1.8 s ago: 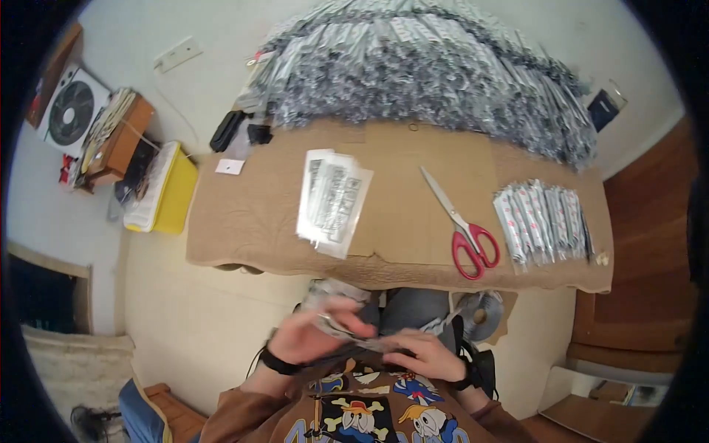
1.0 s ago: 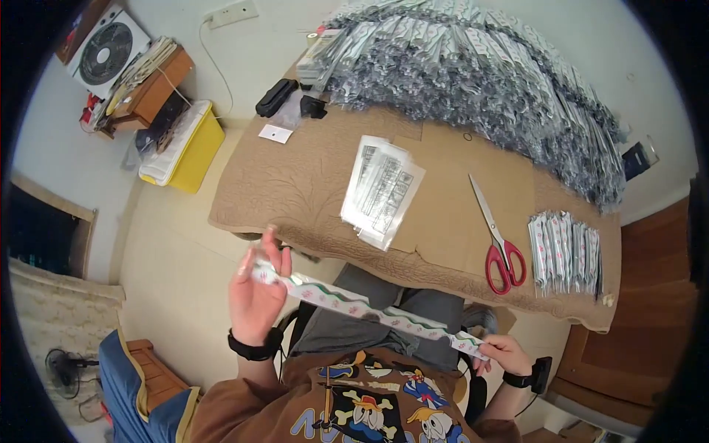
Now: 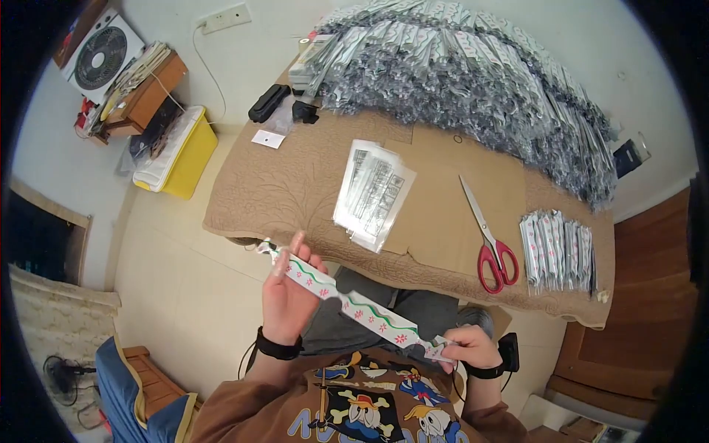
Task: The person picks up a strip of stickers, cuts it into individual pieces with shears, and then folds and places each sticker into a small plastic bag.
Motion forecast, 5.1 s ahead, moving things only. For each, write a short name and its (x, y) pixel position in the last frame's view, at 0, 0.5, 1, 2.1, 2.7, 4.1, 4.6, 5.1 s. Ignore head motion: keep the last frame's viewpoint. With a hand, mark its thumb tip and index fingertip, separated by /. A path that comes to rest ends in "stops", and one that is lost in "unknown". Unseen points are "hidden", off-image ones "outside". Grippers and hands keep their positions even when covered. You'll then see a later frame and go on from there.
red-handled shears: (486, 234) (486, 234) (486, 234) (486, 234) (486, 234) (383, 323) (485, 233) (485, 233)
white strip with green and pink pattern: (349, 301) (375, 292) (368, 296) (344, 270) (311, 249) (318, 268) (388, 291) (410, 326)
left hand: (273, 246)/(295, 231) (342, 256)/(375, 236) (290, 228)/(331, 212) (286, 207)/(321, 193) (301, 223)/(310, 220) (327, 249)/(333, 230) (412, 295)/(427, 292) (423, 338)/(422, 346)
right hand: (442, 354)/(440, 358) (430, 324)/(419, 326) (482, 359)/(463, 358) (443, 339)/(434, 341) (423, 313)/(413, 304) (380, 357)/(381, 323) (427, 306)/(444, 262) (417, 321)/(413, 306)

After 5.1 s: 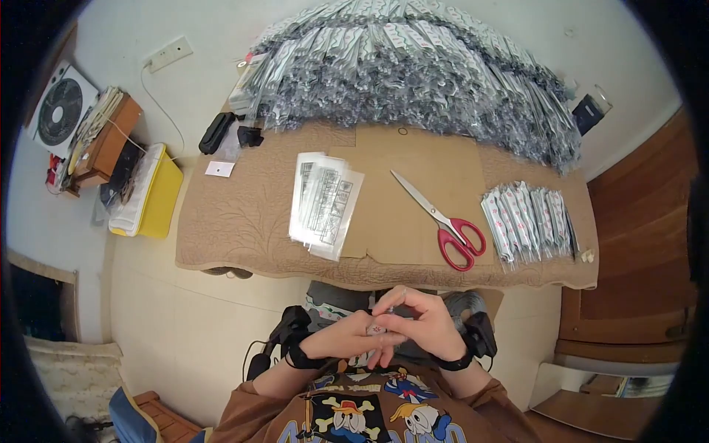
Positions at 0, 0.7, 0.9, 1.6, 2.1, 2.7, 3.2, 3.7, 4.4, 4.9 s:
white strip with green and pink pattern: (379, 327) (369, 300) (355, 310) (367, 276) (425, 261) (418, 271) (376, 293) (372, 289) (373, 288) (469, 259)
small clear plastic bag: hidden hidden (337, 210) (337, 210) (377, 217) (324, 262) (306, 249) (338, 268) (371, 286) (468, 258)
left hand: (395, 337)/(397, 344) (383, 308)/(393, 310) (372, 284)/(394, 284) (343, 264)/(357, 235) (343, 262)/(353, 240) (345, 268)/(358, 259) (338, 261)/(353, 248) (348, 276)/(361, 256) (370, 275)/(390, 268) (374, 325)/(407, 317)
right hand: (384, 321)/(377, 308) (394, 309)/(387, 298) (403, 304)/(403, 292) (392, 298)/(386, 283) (427, 284)/(421, 268) (427, 297)/(421, 281) (401, 308)/(385, 303) (400, 294)/(386, 300) (400, 317)/(396, 305) (529, 278)/(518, 258)

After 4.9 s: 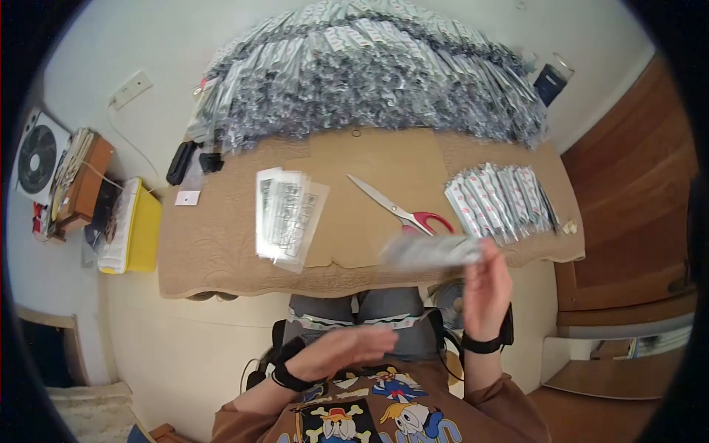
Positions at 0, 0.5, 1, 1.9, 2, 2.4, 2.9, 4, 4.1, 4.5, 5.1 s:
red-handled shears: (405, 216) (405, 216) (405, 216) (405, 216) (405, 216) (405, 216) (405, 216) (405, 216) (405, 216) (404, 216) (341, 340)
white strip with green and pink pattern: (360, 321) (380, 328) (282, 323) (275, 329) (282, 314) (269, 315) (297, 308) (296, 299) (277, 301) (68, 345) (226, 300)
left hand: (345, 330)/(381, 319) (345, 308)/(364, 302) (157, 297)/(165, 272) (203, 293)/(218, 274) (238, 286)/(262, 266) (209, 291)/(231, 268) (282, 284)/(306, 267) (292, 285)/(309, 262) (286, 283)/(298, 268) (76, 324)/(73, 317) (208, 290)/(213, 266)
right hand: (502, 262)/(487, 243) (485, 297)/(480, 274) (457, 318)/(454, 323) (414, 333)/(410, 341) (368, 318)/(362, 327) (398, 338)/(395, 337) (356, 331)/(353, 337) (338, 327)/(331, 335) (341, 331)/(329, 332) (440, 247)/(435, 226) (352, 395)/(334, 345)

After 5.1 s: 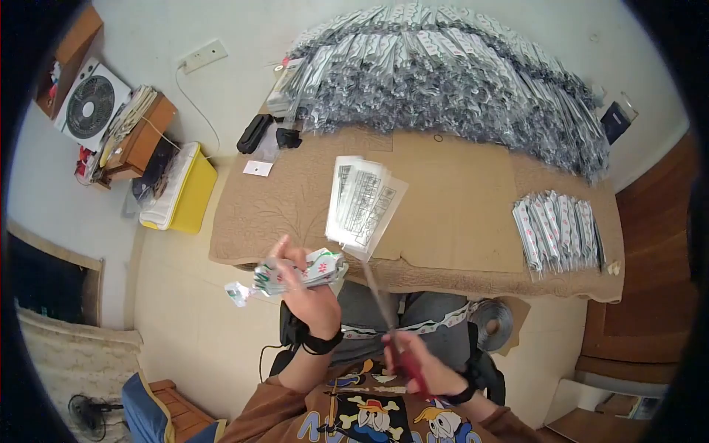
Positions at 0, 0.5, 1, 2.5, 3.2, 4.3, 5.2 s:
red-handled shears: (392, 334) (386, 340) (406, 310) (477, 230) stops
white strip with green and pink pattern: (297, 274) (307, 281) (319, 275) (405, 314) (392, 290) (460, 247) (411, 292)
small clear plastic bag: (378, 218) (378, 218) (378, 218) (378, 218) (378, 218) (423, 283) (343, 245)
left hand: (277, 260)/(286, 238) (297, 269)/(302, 250) (323, 260)/(325, 246) (426, 334)/(428, 302) (386, 265)/(402, 248) (419, 309)/(423, 290) (390, 272)/(403, 257)
right hand: (391, 390)/(386, 338) (385, 385)/(380, 338) (403, 342)/(406, 312) (428, 314)/(421, 304) (400, 315)/(399, 304) (465, 268)/(460, 256) (436, 304)/(422, 301)

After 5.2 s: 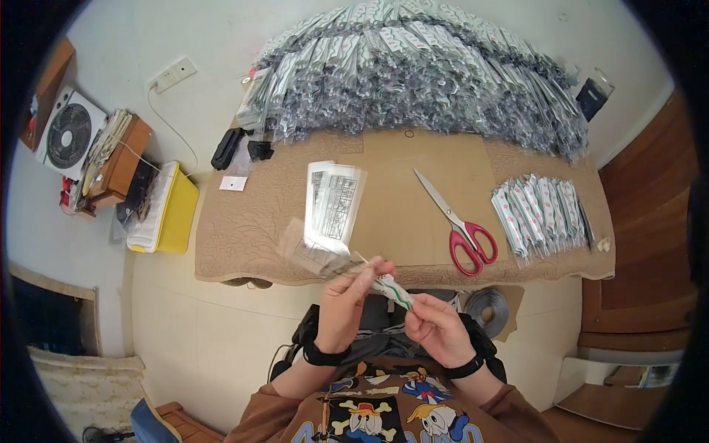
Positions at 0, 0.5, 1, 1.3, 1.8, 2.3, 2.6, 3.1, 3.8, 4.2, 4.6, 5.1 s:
white strip with green and pink pattern: (393, 292) (391, 289) (395, 293) (403, 289) (388, 291) (391, 289) (569, 209) hidden hidden hidden hidden hidden
white strip with green and pink pattern: hidden hidden hidden hidden hidden hidden (410, 325) (390, 332) (311, 305) (296, 318) (332, 314) (308, 300)
small clear plastic bag: (321, 253) (339, 267) (384, 290) (400, 288) (387, 290) (394, 289) (570, 209) hidden hidden hidden hidden hidden
left hand: (369, 275)/(381, 259) (370, 279)/(382, 264) (385, 299)/(402, 277) (381, 280)/(401, 265) (392, 284)/(413, 281) (371, 270)/(390, 265) (416, 347)/(424, 349) (371, 314)/(399, 313) (260, 281)/(272, 262) (227, 282)/(241, 259) (273, 273)/(303, 248) (276, 268)/(306, 254)
right hand: (420, 302)/(405, 300) (423, 296)/(413, 299) (428, 301)/(420, 303) (426, 308)/(425, 293) (422, 319)/(415, 303) (446, 316)/(438, 302) (584, 249)/(585, 237) (419, 320)/(415, 309) (523, 313)/(527, 309) (412, 343)/(402, 341) (454, 355)/(437, 371) (427, 339)/(422, 339)

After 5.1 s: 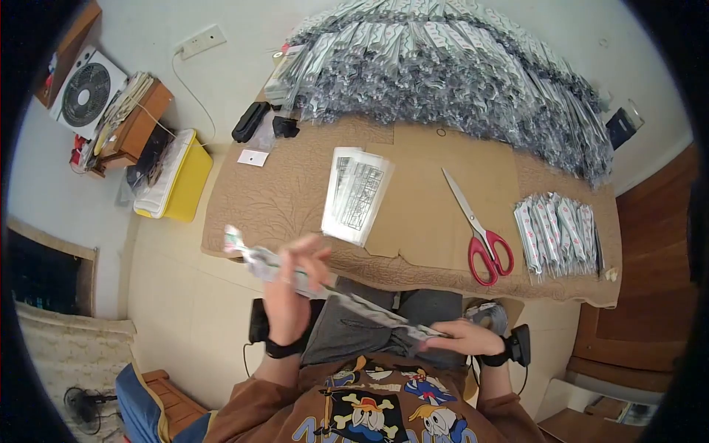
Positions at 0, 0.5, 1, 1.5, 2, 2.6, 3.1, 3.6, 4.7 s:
red-handled shears: (476, 227) (476, 227) (476, 227) (476, 227) (476, 227) (471, 250) (368, 332) (444, 277) (487, 233)
white strip with green and pink pattern: (321, 290) (369, 296) (379, 292) (342, 290) (257, 248) (216, 275) (312, 290) (311, 269) (411, 323)
left hand: (293, 253)/(326, 242) (379, 276)/(399, 269) (376, 268)/(396, 255) (231, 231)/(268, 208) (222, 231)/(217, 219) (195, 250)/(207, 236) (309, 274)/(307, 256) (321, 255)/(321, 239) (419, 333)/(421, 326)
right hand: (433, 343)/(427, 341) (395, 320)/(382, 331) (404, 319)/(392, 337) (468, 346)/(456, 359) (415, 302)/(407, 288) (459, 290)/(471, 254) (368, 389)/(363, 329) (442, 301)/(455, 274) (417, 312)/(413, 302)

